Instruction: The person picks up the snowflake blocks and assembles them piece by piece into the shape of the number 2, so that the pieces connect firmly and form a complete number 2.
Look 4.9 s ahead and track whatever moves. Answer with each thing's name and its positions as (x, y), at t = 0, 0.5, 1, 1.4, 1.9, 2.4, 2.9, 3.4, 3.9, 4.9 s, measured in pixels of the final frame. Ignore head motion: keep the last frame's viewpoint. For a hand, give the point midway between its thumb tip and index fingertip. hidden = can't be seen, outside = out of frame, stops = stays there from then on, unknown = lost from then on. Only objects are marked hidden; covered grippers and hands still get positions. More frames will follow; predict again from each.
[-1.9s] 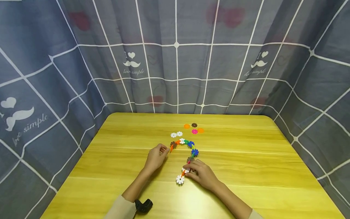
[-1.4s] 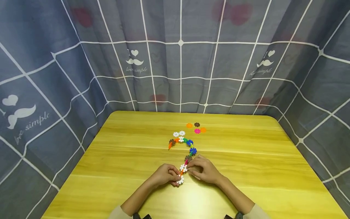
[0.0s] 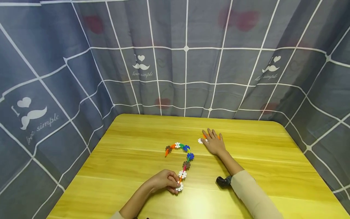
multicolored snowflake block chain: (186, 164) (198, 149) (199, 148) (199, 148) (201, 150) (203, 152) (204, 153) (200, 149) stops
white snowflake block: (201, 141) (212, 161) (214, 161) (203, 164) (200, 164) (198, 164) (197, 166) (194, 161) stops
white snowflake block: (206, 141) (220, 160) stops
orange snowflake block: (205, 136) (218, 154) (218, 154) (219, 154) (219, 154) (219, 154) (219, 154) (217, 154) (219, 154) (202, 159)
left hand: (179, 187) (192, 169) (192, 166) (190, 164) (190, 163) (192, 165) (191, 166) (189, 162) (191, 160) (195, 160)
right hand: (201, 136) (213, 155) (213, 163) (203, 165) (200, 165) (198, 166) (197, 169) (210, 155) (217, 156) (202, 160)

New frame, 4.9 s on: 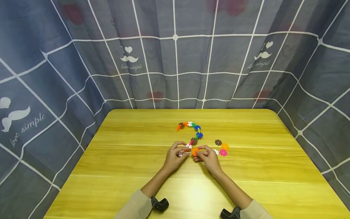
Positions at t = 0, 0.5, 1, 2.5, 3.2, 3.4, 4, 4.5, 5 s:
white snowflake block: (216, 152) (216, 152) (216, 152) (216, 152) (216, 152) (216, 152) (215, 151) (210, 154) (201, 157)
left hand: (188, 153) (188, 152) (186, 153) (189, 157) (193, 156) (193, 157) stops
right hand: (195, 152) (196, 152) (196, 152) (194, 156) (194, 153) (194, 154) (213, 153) (209, 155) (201, 158)

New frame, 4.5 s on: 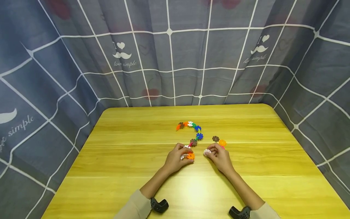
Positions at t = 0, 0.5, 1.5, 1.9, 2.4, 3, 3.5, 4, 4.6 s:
white snowflake block: (207, 152) (198, 155) (196, 156) (197, 156) (198, 156) (197, 156) (197, 157) hidden hidden
left hand: (193, 158) (192, 157) (192, 159) (188, 155) (177, 154) (182, 155) stops
right hand: (206, 152) (199, 156) (196, 159) (196, 158) (196, 151) (192, 149) (190, 147) stops

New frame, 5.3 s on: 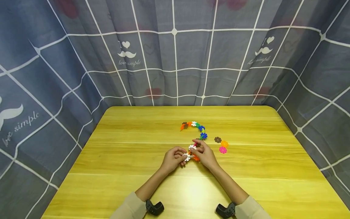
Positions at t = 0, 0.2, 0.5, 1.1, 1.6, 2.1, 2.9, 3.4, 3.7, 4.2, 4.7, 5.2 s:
brown snowflake block: (218, 140) (218, 140) (218, 140) (218, 140) (218, 140) (218, 140) (218, 139) (219, 141) (208, 150) (204, 153) (203, 155) (202, 155)
left hand: (186, 156) (186, 156) (186, 155) (185, 155) (184, 156) (181, 154) (201, 155) (200, 157) (199, 156) stops
right hand: (191, 146) (192, 145) (193, 145) (192, 147) (191, 148) (200, 147) (218, 140) (217, 142) (208, 148) (206, 153) (203, 155) (202, 155)

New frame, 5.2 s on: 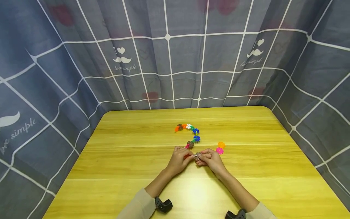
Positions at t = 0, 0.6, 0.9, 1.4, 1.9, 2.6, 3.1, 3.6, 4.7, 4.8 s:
orange snowflake block: (221, 145) (221, 145) (221, 144) (219, 145) (203, 154) (202, 155) (201, 156) (200, 156) (199, 158) (198, 159)
pink snowflake block: (219, 150) (219, 150) (219, 150) (219, 150) (219, 150) (219, 150) (219, 150) (219, 150) (211, 155) (208, 155)
right hand: (199, 156) (223, 146) (221, 146) (218, 146) (203, 156) (202, 158) (201, 160) (201, 160) (210, 154) (208, 154)

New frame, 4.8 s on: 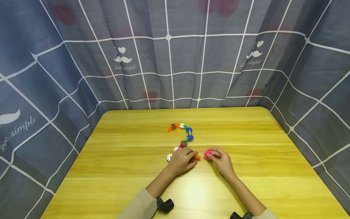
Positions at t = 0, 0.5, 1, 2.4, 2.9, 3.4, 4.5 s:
multicolored snowflake block chain: (184, 144) (183, 145) (184, 145) (181, 147) (181, 147) (181, 148) (194, 156)
white snowflake block: hidden hidden hidden (170, 159) (170, 160) (172, 161) (184, 169)
white snowflake block: hidden hidden hidden (181, 159) (181, 160) (183, 159) (195, 171)
orange snowflake block: hidden hidden hidden (176, 160) (176, 161) (178, 161) (189, 172)
brown snowflake block: hidden hidden hidden (187, 160) (187, 161) (188, 159) (200, 173)
orange snowflake block: (198, 158) (197, 156) (198, 157) (192, 160) (192, 161) (193, 158) (206, 172)
pink snowflake block: (208, 155) (203, 157) (203, 158) (198, 161) (198, 162) (199, 159) (213, 174)
left hand: (197, 159) (195, 159) (196, 159) (167, 156) (167, 160) (169, 164) (180, 173)
right hand: (208, 154) (205, 157) (204, 157) (201, 150) (189, 142) (188, 144) (201, 152)

